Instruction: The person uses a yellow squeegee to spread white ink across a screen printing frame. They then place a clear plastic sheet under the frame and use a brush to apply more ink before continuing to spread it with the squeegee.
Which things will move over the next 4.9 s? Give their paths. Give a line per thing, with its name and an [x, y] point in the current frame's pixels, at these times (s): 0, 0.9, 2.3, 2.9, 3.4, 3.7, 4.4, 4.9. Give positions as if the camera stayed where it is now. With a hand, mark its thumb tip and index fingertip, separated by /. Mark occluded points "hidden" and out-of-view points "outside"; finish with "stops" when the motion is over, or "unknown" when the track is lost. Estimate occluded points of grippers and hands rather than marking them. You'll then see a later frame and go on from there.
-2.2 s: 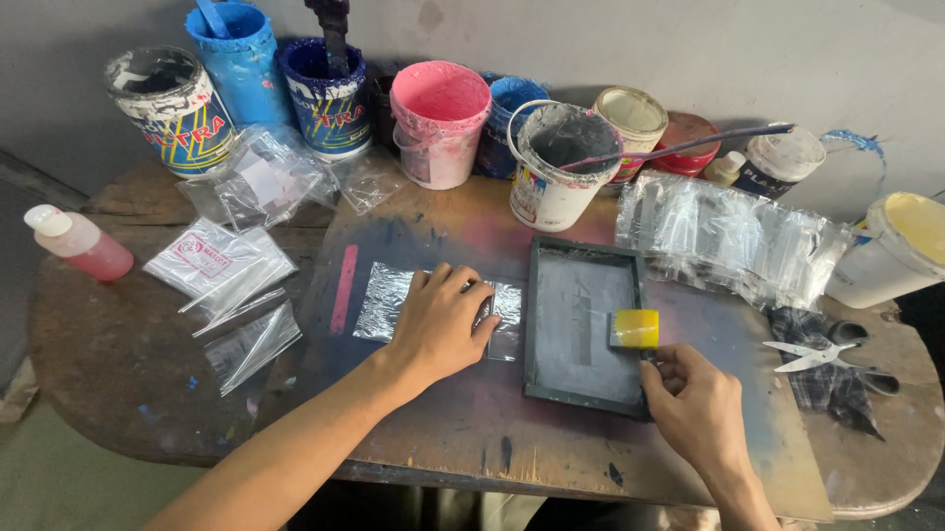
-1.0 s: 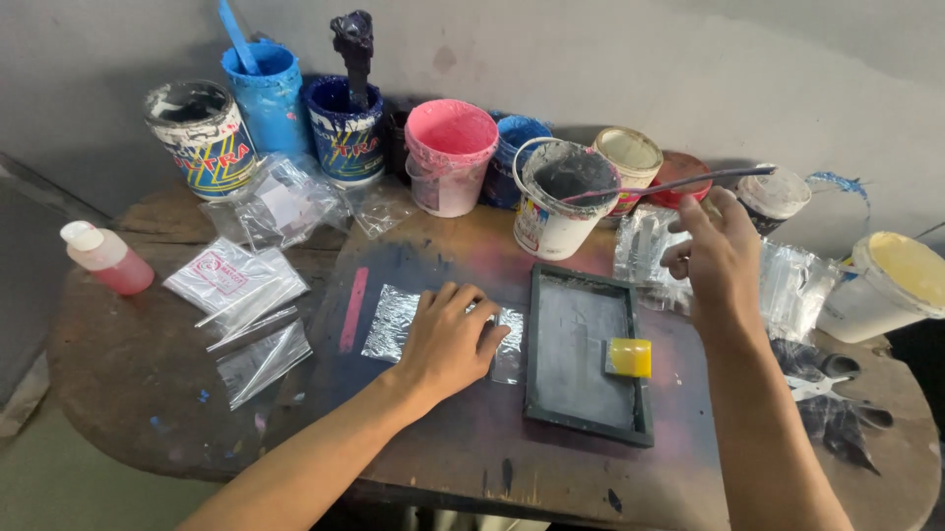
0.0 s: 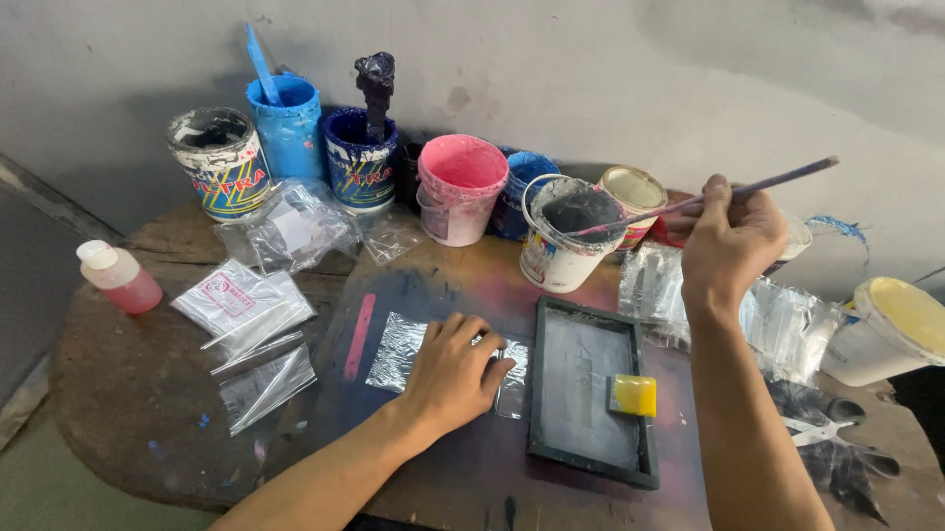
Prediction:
long purple stirring stick: [698, 201] [798, 242] [759, 337] [755, 348] [756, 344] [773, 337] [727, 193] [670, 192]
right hand: [721, 177]/[701, 197] [867, 241]/[864, 265] [791, 320]/[780, 324] [780, 335]/[763, 337] [781, 326]/[760, 333] [819, 325]/[801, 323] [765, 170]/[747, 178] [686, 169]/[674, 182]

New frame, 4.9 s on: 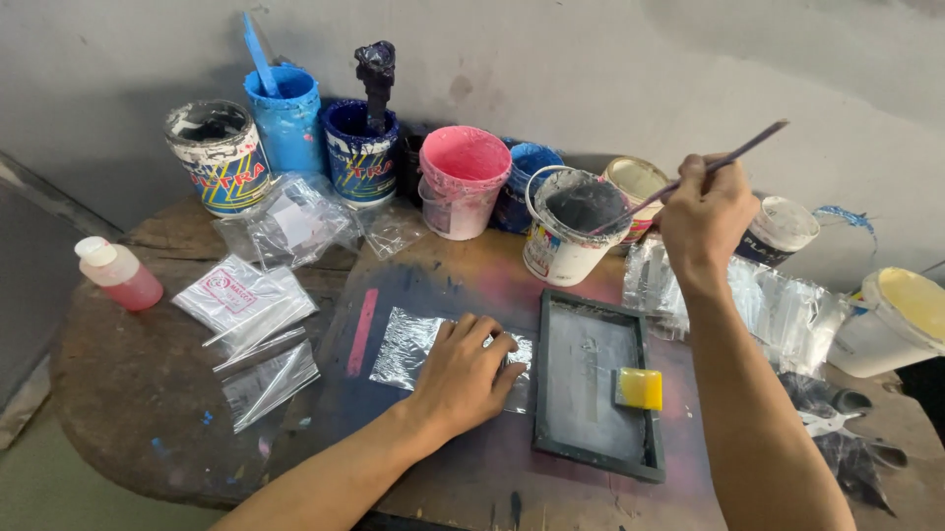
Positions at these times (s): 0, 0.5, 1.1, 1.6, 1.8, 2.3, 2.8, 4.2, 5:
long purple stirring stick: [679, 183] [756, 202] [780, 304] [754, 337] [757, 336] [802, 318] [727, 170] [678, 180] [678, 180]
left hand: [520, 365]/[511, 352] [520, 367]/[510, 352] [523, 369]/[521, 346] [524, 374]/[528, 348] [524, 374]/[527, 348] [524, 374]/[524, 350] [524, 373]/[523, 350] [540, 400]/[543, 348] [541, 406]/[539, 352]
right hand: [697, 159]/[685, 173] [822, 181]/[795, 199] [854, 278]/[833, 293] [776, 315]/[751, 330] [778, 314]/[752, 329] [904, 301]/[872, 318] [763, 138]/[748, 149] [654, 378]/[660, 404] [645, 362]/[654, 368]

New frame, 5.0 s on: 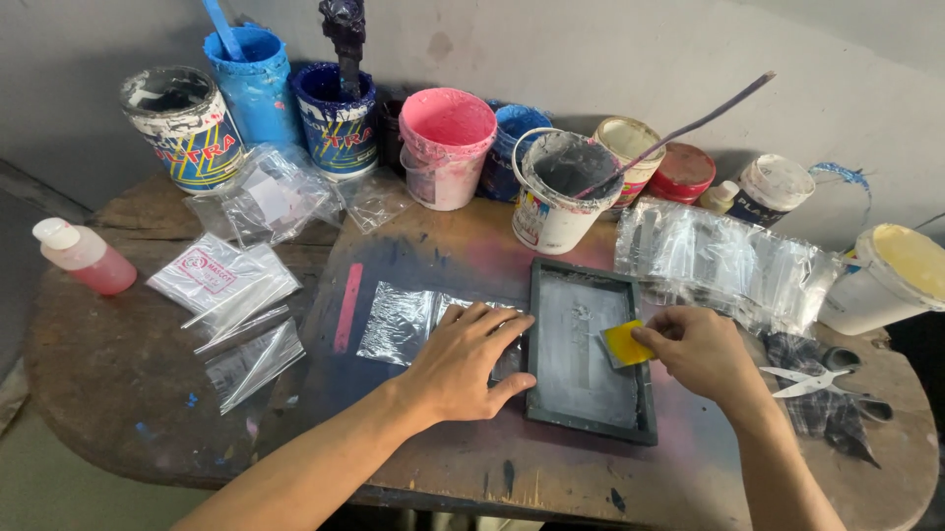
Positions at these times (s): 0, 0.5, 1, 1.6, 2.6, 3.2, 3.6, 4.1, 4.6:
yellow squeegee: [626, 344] [623, 342] [622, 342] [608, 307] [582, 321] [581, 355] [583, 390] [605, 369] [585, 283]
left hand: [533, 376]/[530, 322] [534, 379]/[532, 332] [538, 381]/[533, 332] [537, 385]/[532, 341] stops
right hand: [638, 328]/[647, 334] [631, 333]/[641, 334] [630, 332]/[641, 332] [612, 308]/[616, 296] [600, 317]/[578, 324] [605, 350]/[581, 359] [608, 394]/[590, 391] [620, 360]/[615, 355] [594, 280]/[588, 275]

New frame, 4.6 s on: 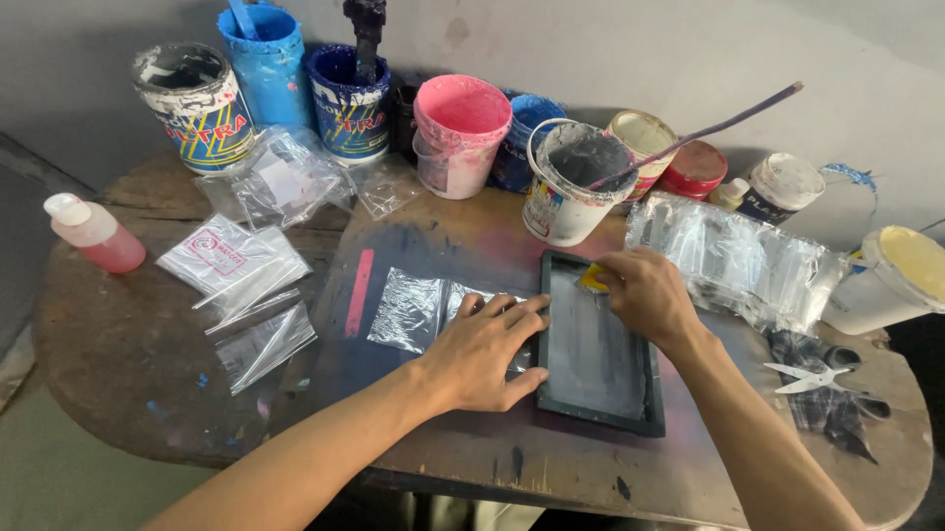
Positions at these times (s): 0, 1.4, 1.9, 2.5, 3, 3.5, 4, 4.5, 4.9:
yellow squeegee: [595, 277] [620, 337] [591, 279] [589, 338] [599, 380] [588, 281] [588, 329] [590, 385] [649, 347]
right hand: [603, 275]/[596, 269] [633, 331]/[627, 323] [599, 274]/[592, 274] [601, 334]/[586, 337] [614, 378]/[598, 373] [598, 275]/[591, 274] [602, 322]/[583, 327] [610, 388]/[593, 382] [650, 344]/[660, 336]

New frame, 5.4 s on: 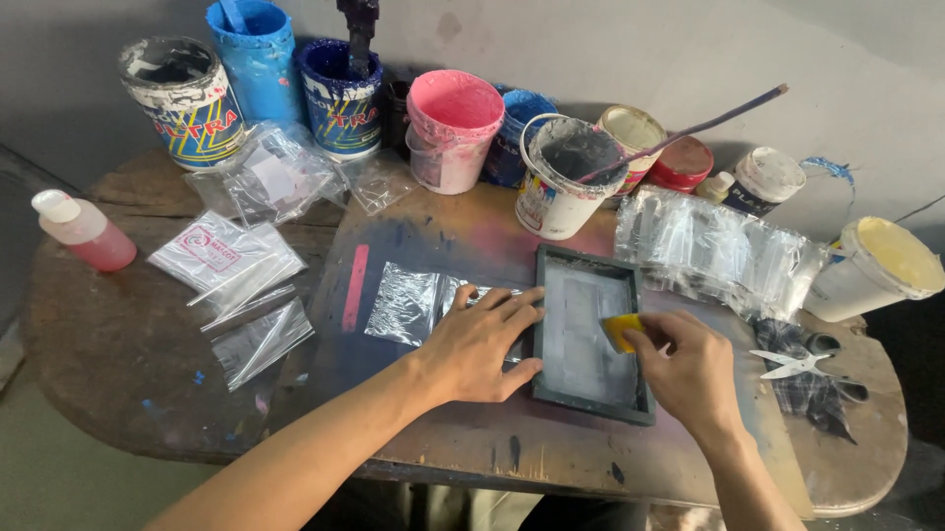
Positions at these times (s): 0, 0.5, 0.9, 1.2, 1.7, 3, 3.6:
yellow squeegee: [622, 332] [581, 374] [578, 294] [589, 267] [580, 307] [570, 303] [591, 364]
right hand: [626, 332]/[635, 323] [589, 385]/[588, 376] [586, 298]/[583, 301] [598, 267]/[595, 263] [591, 303]/[577, 308] [580, 298]/[565, 301] [606, 359]/[591, 354]

